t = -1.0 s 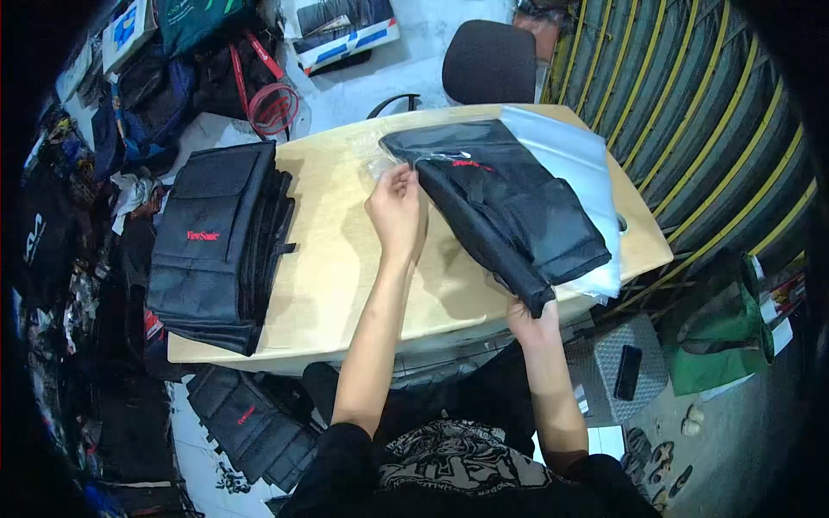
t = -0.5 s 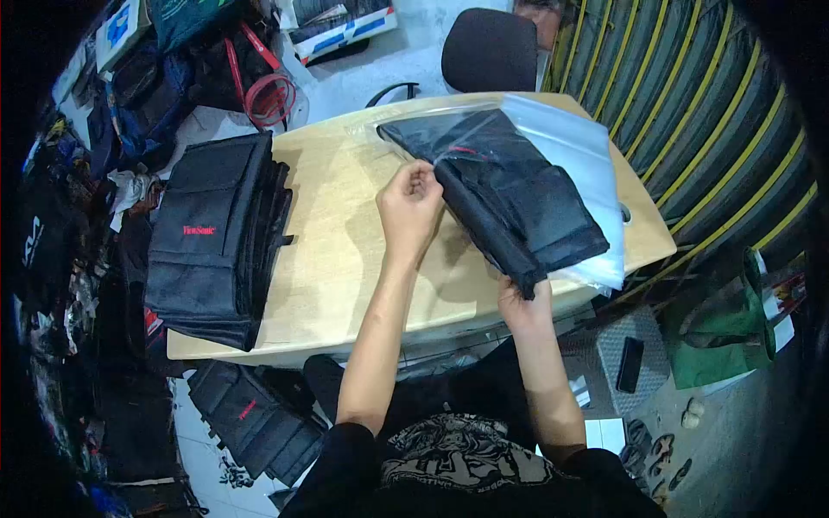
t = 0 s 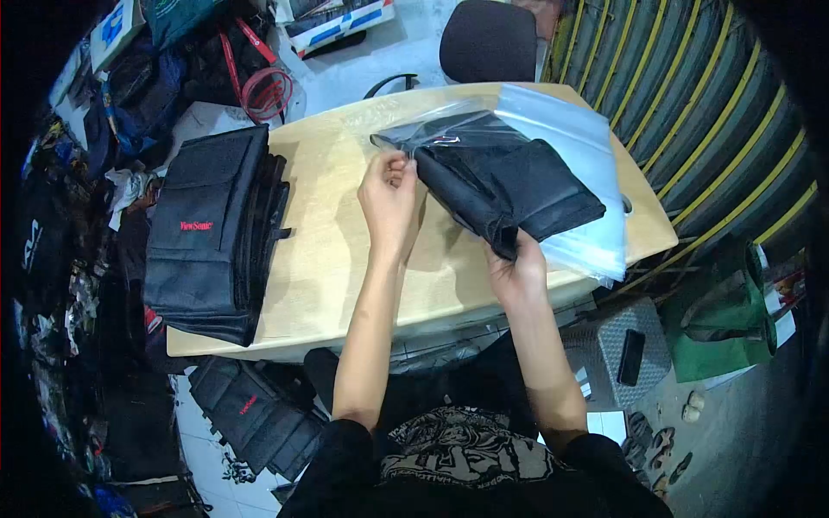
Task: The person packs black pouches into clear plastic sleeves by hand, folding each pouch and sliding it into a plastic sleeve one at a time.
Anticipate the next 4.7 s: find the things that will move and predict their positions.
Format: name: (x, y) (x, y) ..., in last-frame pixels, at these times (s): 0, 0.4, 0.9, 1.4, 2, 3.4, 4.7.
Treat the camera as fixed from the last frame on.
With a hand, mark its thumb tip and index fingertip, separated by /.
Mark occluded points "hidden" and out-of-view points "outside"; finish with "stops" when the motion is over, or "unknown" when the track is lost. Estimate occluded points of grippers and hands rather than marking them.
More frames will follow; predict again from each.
black pouch with red logo: (499, 179) (486, 175) (468, 161) (467, 170) (471, 175) (453, 153) (451, 127)
clear plastic sleeve: (425, 128) (426, 129) (403, 136) (404, 128) (394, 130) (387, 132) (440, 122)
left hand: (413, 161)/(406, 156) (415, 170)/(414, 166) (443, 194)/(439, 181) (439, 162)/(430, 134) (481, 107)/(482, 101) (447, 51)/(470, 56) (563, 129)/(559, 124)
right hand: (509, 226)/(501, 218) (501, 218)/(492, 211) (497, 191)/(481, 189) (458, 216)/(457, 207) (453, 214)/(456, 201) (473, 206)/(472, 189) (443, 182)/(445, 158)

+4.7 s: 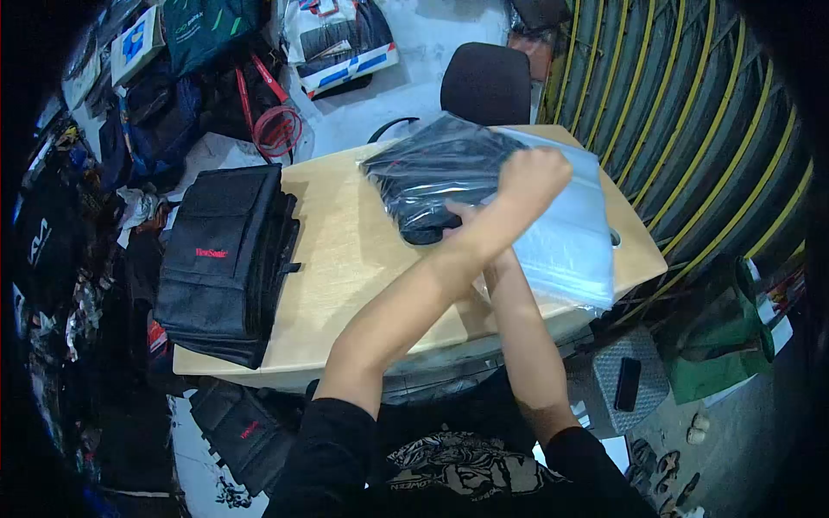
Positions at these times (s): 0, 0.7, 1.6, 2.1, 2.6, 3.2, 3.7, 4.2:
black pouch with red logo: (447, 175) (451, 187) (436, 186) (436, 198) (444, 196) (445, 200) (440, 205) (427, 227)
clear plastic sleeve: (438, 171) (450, 194) (444, 201) (441, 218) (448, 214) (449, 217) (444, 226) (434, 253)
left hand: (546, 173)/(543, 169) (454, 267)/(465, 244) (404, 275)/(391, 254) (376, 304)/(381, 285) (398, 204)/(373, 192) (395, 213)/(390, 221) (406, 235)/(398, 220) (394, 271)/(397, 259)
right hand: (441, 225)/(442, 203) (468, 206)/(445, 208) (466, 198)/(448, 196) (534, 251)/(540, 244) (488, 198)/(511, 185) (503, 199)/(519, 213) (496, 210)/(502, 211) (500, 231)/(495, 236)

